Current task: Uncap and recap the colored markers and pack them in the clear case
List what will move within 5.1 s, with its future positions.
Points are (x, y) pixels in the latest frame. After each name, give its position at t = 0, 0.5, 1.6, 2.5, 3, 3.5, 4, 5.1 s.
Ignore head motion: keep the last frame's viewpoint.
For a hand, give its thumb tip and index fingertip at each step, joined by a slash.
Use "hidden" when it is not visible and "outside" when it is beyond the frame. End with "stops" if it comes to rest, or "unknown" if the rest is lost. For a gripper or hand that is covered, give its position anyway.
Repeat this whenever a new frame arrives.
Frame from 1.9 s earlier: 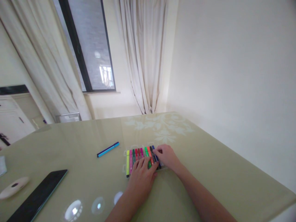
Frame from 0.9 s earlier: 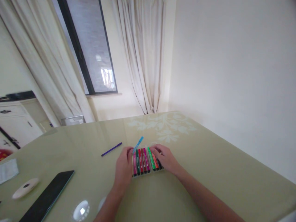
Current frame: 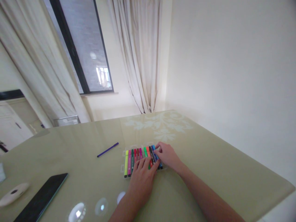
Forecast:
clear plastic marker case: (143, 160) (143, 160) (143, 160) (143, 160) (143, 156) (144, 157) (146, 158) (139, 153)
purple marker: (108, 150) (108, 150) (152, 148) (160, 154) (157, 149) hidden hidden hidden
yellow marker: (126, 163) (126, 163) (126, 163) (126, 163) (129, 153) hidden hidden hidden
pink marker: (129, 163) (129, 163) (129, 163) (129, 163) (132, 154) hidden hidden hidden
magenta marker: (141, 154) (141, 154) (141, 154) (141, 154) (144, 160) hidden hidden hidden
light green marker: (146, 154) (146, 154) (146, 154) (146, 154) (148, 160) hidden hidden hidden
left hand: (150, 170)/(159, 159) (151, 171)/(160, 160) (148, 160)/(151, 157) (160, 170)/(159, 157) (120, 147)/(129, 147) (144, 156)/(144, 150) (147, 161)/(147, 153) (138, 158)/(136, 147)
right hand: (155, 151)/(155, 150) (156, 151)/(157, 152) (153, 141)/(149, 142) (159, 148)/(159, 149) (156, 142)/(153, 145) (147, 155)/(141, 144) (147, 159)/(138, 156) (149, 161)/(140, 152)

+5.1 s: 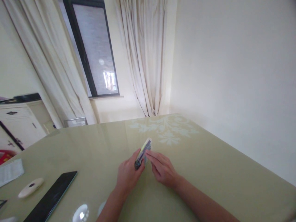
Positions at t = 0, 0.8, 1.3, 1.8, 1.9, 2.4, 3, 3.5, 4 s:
clear plastic marker case: (144, 154) (147, 157) (146, 157) (148, 157) (157, 158) (159, 157) (184, 142) (187, 142) (187, 142)
left hand: (142, 159)/(140, 149) (148, 161)/(147, 150) (147, 161)/(146, 150) (151, 168)/(145, 150) (157, 182)/(156, 159) (153, 179)/(151, 183) (153, 178)/(152, 181) (157, 179)/(160, 171) (153, 175)/(157, 164)
right hand: (154, 163)/(145, 153) (160, 151)/(152, 143) (160, 152)/(151, 144) (158, 147)/(153, 143) (164, 141)/(159, 142) (152, 161)/(151, 150) (180, 143)/(180, 138) (152, 154)/(149, 146) (141, 165)/(136, 166)

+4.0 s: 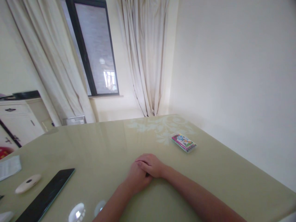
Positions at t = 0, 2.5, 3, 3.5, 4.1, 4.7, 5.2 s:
clear plastic marker case: (184, 142) (171, 145) (155, 153) (143, 155) (142, 162) (142, 160) (144, 157)
right hand: (138, 165)/(133, 166) (172, 140)/(174, 142) (155, 148)/(158, 145) (148, 160)/(143, 151) (146, 164)/(141, 157) (153, 157)/(149, 148) (155, 145)/(151, 143)

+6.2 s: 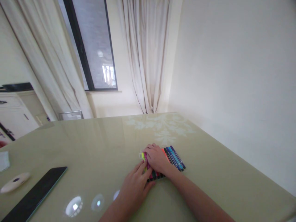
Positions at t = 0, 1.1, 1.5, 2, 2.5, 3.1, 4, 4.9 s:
yellow marker: (144, 160) (137, 151) (118, 155) (104, 159) stops
pink marker: (147, 161) hidden hidden (105, 163) stops
dark green marker: hidden (151, 166) (152, 167) (151, 165) (154, 166) (127, 150) (109, 159) (109, 159)
red marker: hidden (155, 165) (156, 168) (156, 168) (157, 167) (129, 150) (111, 160) (111, 160)
dark red marker: hidden (157, 163) (157, 163) (157, 163) (157, 163) (157, 163) (156, 164) (143, 162)
magenta marker: hidden (160, 163) (160, 163) (160, 163) (160, 163) (160, 163) (160, 165) (145, 164)
left hand: (152, 182)/(153, 168) (141, 164)/(144, 165) (120, 161)/(124, 151) (154, 183)/(155, 173) (151, 179)/(150, 165) (125, 157)/(127, 147) (152, 180)/(153, 168) (127, 154)/(128, 151)
right hand: (145, 153)/(143, 156) (149, 142)/(147, 142) (147, 150)/(147, 154) (146, 150)/(147, 153) (149, 145)/(153, 153) (152, 142)/(150, 143) (151, 148)/(152, 149) (147, 144)/(148, 153)

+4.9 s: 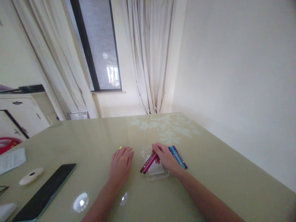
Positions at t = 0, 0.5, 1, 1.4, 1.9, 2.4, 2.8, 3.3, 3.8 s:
dark red marker: (148, 162) (130, 152) (119, 157) stops
magenta marker: (150, 163) (132, 153) (120, 159) stops
light green marker: (170, 166) (170, 166) (168, 164) (168, 161) (154, 159) (137, 154) (130, 157) (121, 162) (121, 162)
orange marker: hidden (170, 160) (172, 166) (172, 165) (157, 162) (139, 157) (128, 154) (123, 161) (123, 161)
black marker: hidden hidden hidden hidden hidden (170, 158) (170, 160) (171, 162) (174, 163)
dark blue marker: hidden hidden hidden hidden hidden (173, 158) (174, 163) (174, 164) (176, 165)
left hand: (132, 153)/(133, 151) (128, 156)/(130, 149) (153, 174)/(153, 161) (155, 178)/(156, 166) (154, 172)/(151, 152) (133, 161)/(138, 152) (124, 157)/(127, 150) (154, 176)/(159, 169) (153, 175)/(160, 168)
right hand: (152, 144)/(153, 153) (163, 140)/(163, 146) (159, 147)/(161, 150) (159, 143)/(163, 147) (159, 139)/(161, 149) (169, 135)/(168, 140) (164, 144)/(165, 147) (162, 144)/(164, 148) (164, 140)/(173, 144)

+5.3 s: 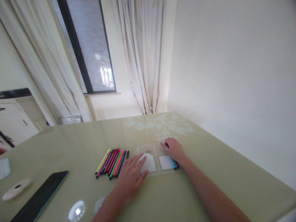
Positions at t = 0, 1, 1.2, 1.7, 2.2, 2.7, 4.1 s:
light blue marker: (173, 162) (163, 159) (154, 167) (137, 156) (131, 158) (125, 160) (123, 170)
purple marker: (176, 162) (165, 159) (157, 168) (139, 155) (133, 158) (127, 160) (123, 173)
yellow marker: (103, 162) (103, 162) (103, 162) (103, 162) (103, 162) (98, 162) (109, 155)
pink marker: (104, 165) (104, 165) (104, 165) (104, 165) (104, 165) (97, 168) hidden
left hand: (144, 169)/(146, 157) (145, 168)/(145, 155) (137, 160)/(136, 151) (135, 162)/(137, 152) (127, 161)/(128, 157) (125, 161)/(115, 152) (121, 156)/(114, 151)
right hand: (162, 143)/(165, 148) (160, 135)/(163, 146) (151, 142)/(154, 153) (147, 147)/(146, 152) (149, 152)/(150, 154) (149, 153)/(149, 156) (149, 156)/(149, 156)

